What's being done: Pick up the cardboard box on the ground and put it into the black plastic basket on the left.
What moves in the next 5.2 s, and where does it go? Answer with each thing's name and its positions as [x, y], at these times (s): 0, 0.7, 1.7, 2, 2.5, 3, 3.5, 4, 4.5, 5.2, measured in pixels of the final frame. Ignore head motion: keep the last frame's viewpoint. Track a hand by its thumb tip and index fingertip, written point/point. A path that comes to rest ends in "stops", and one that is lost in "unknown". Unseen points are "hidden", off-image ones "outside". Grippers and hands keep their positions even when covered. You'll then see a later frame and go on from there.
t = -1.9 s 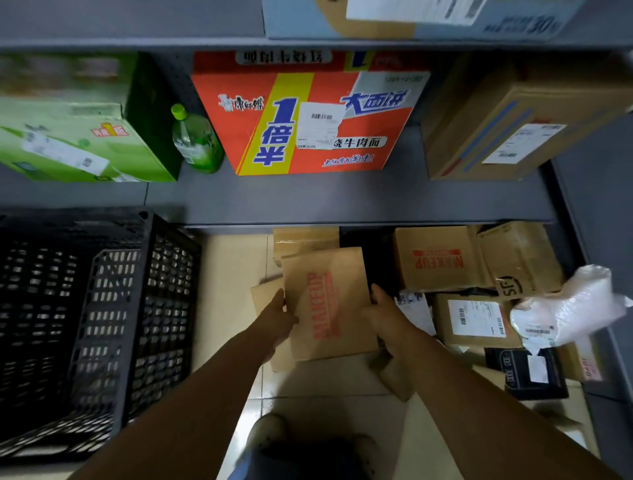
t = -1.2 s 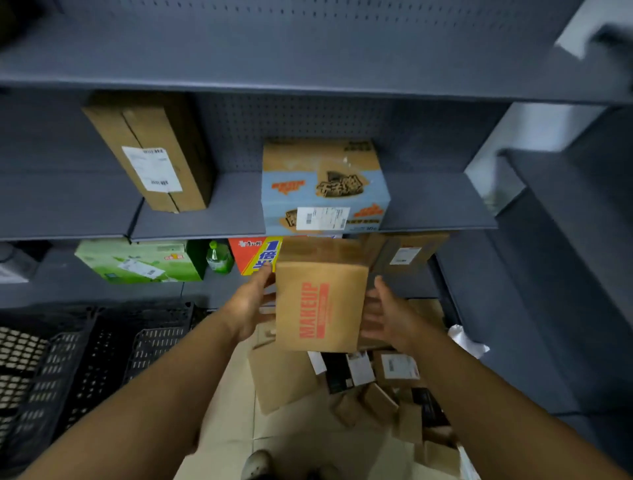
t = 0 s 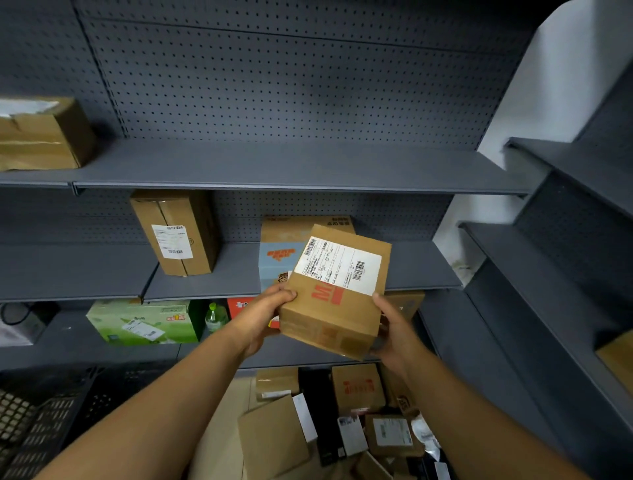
cardboard box with red MAKEUP print: [334, 290] [247, 297] outside outside outside outside outside [30, 414] [29, 414] [34, 407]
left hand: [296, 291]/[302, 286] [235, 319]/[195, 325] outside outside outside outside outside [8, 433]/[8, 406] outside/[12, 412] outside
right hand: [369, 296]/[360, 298] [258, 320]/[284, 308] outside outside outside outside outside/[10, 423] [30, 441]/[43, 413] [35, 434]/[43, 412] outside/[13, 384]

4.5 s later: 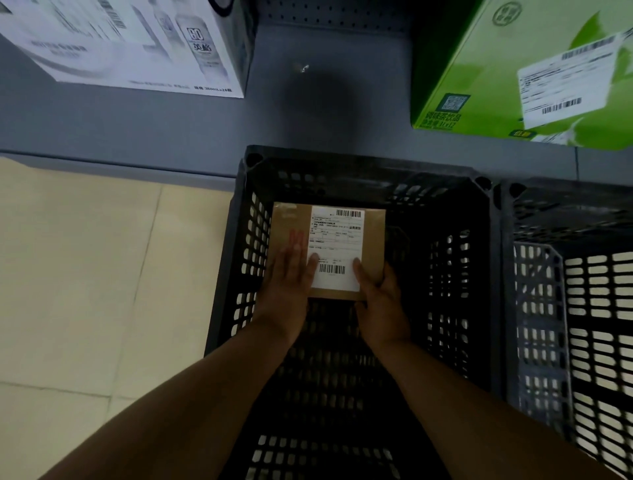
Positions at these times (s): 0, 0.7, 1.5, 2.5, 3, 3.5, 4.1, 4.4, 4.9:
cardboard box with red MAKEUP print: [327, 250] [327, 237] stops
left hand: [295, 291]/[311, 247] [402, 347]/[446, 189] unknown
right hand: [357, 293]/[358, 254] [614, 387]/outside unknown

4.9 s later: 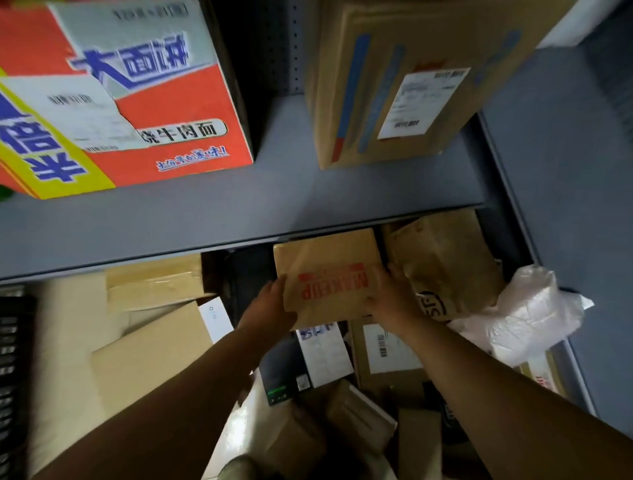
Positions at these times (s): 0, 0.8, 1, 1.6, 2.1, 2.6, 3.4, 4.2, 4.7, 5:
cardboard box with red MAKEUP print and torn sticker: [329, 277] [397, 292] outside hidden hidden hidden hidden hidden hidden hidden
left hand: [294, 314]/[291, 276] [271, 354]/[266, 235] unknown
right hand: [366, 296]/[367, 266] [536, 279]/[531, 260] unknown

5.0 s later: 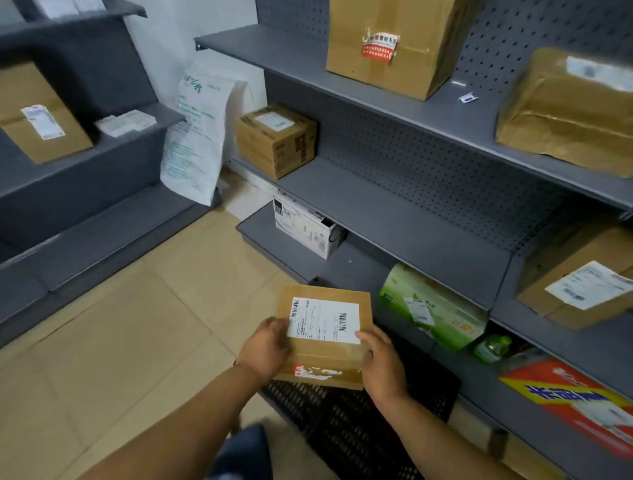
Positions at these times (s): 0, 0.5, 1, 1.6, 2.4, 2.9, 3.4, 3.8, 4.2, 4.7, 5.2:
cardboard box with red MAKEUP print and torn sticker: [323, 335] [296, 312] [304, 327] [320, 317] stops
left hand: [286, 345]/[291, 321] [261, 294]/[273, 287] [284, 305]/[292, 304] [297, 313]/[307, 305] [294, 319]/[309, 304] [301, 308]/[316, 295] [300, 298]/[319, 288] [301, 299]/[324, 292] [354, 350]/[383, 346] outside outside
right hand: [371, 353]/[356, 335] [312, 327]/[313, 313] [311, 331]/[322, 325] [321, 333]/[332, 322] [319, 336]/[330, 324] [330, 340]/[346, 327] [336, 324]/[357, 311] [342, 367]/[367, 353] outside outside outside

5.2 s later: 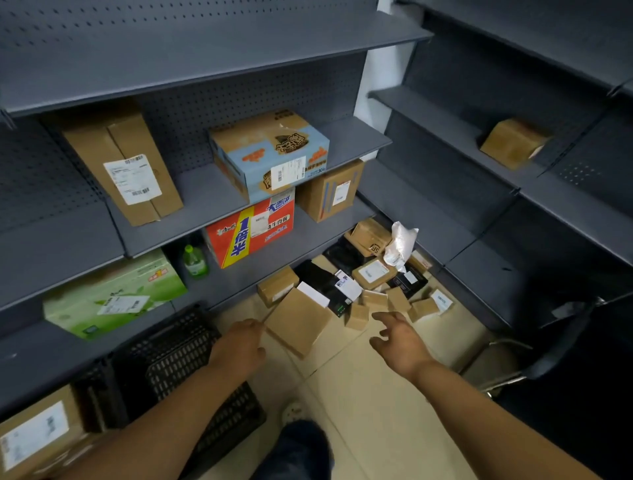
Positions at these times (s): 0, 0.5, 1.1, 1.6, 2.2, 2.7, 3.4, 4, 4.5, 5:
flat plain square cardboard box: [298, 322] [298, 322] [298, 322] [298, 322] [295, 321] [296, 326] [279, 266] [271, 215] [272, 208] [262, 208]
left hand: [262, 342]/[263, 321] [275, 270]/[274, 259] [285, 277]/[281, 267] [293, 309]/[285, 300] [292, 342]/[279, 336] [287, 338]/[280, 340] [273, 276]/[256, 274] [218, 208]/[236, 218] [231, 199]/[228, 207] [255, 244]/[225, 225]
right hand: [372, 336]/[372, 313] [361, 263]/[360, 249] [345, 259]/[340, 253] [328, 282]/[323, 279] [321, 313]/[317, 307] [317, 313]/[317, 310] [310, 250]/[307, 242] [306, 174]/[304, 196] [312, 169]/[308, 186] [319, 192]/[307, 179]

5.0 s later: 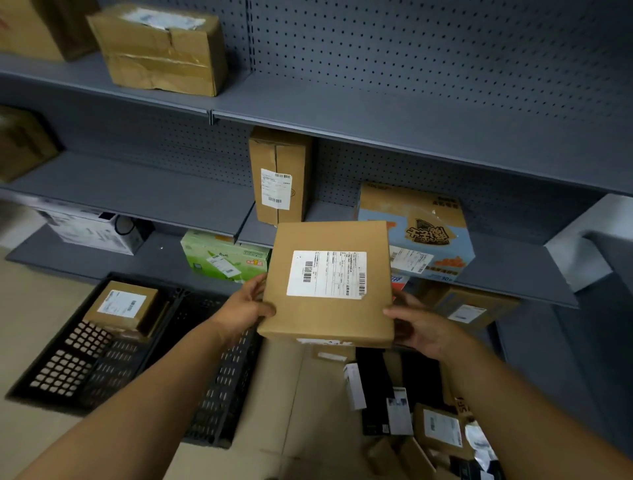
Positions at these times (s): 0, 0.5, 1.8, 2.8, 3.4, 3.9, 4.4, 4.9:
flat plain square cardboard box: [328, 282] [277, 358] outside [82, 293] [99, 289] [117, 295] [131, 303] [142, 308]
left hand: [273, 315]/[271, 276] [311, 440]/[308, 366] outside outside [16, 305]/[40, 290] [66, 316]/[88, 298] [80, 323]/[103, 302] [83, 321]/[103, 302]
right hand: [379, 314]/[381, 290] [341, 392]/[343, 344] outside/[5, 405] [69, 304]/[111, 295] [81, 305]/[120, 293] [99, 310]/[132, 300] [106, 324]/[134, 310] [118, 329]/[143, 315]

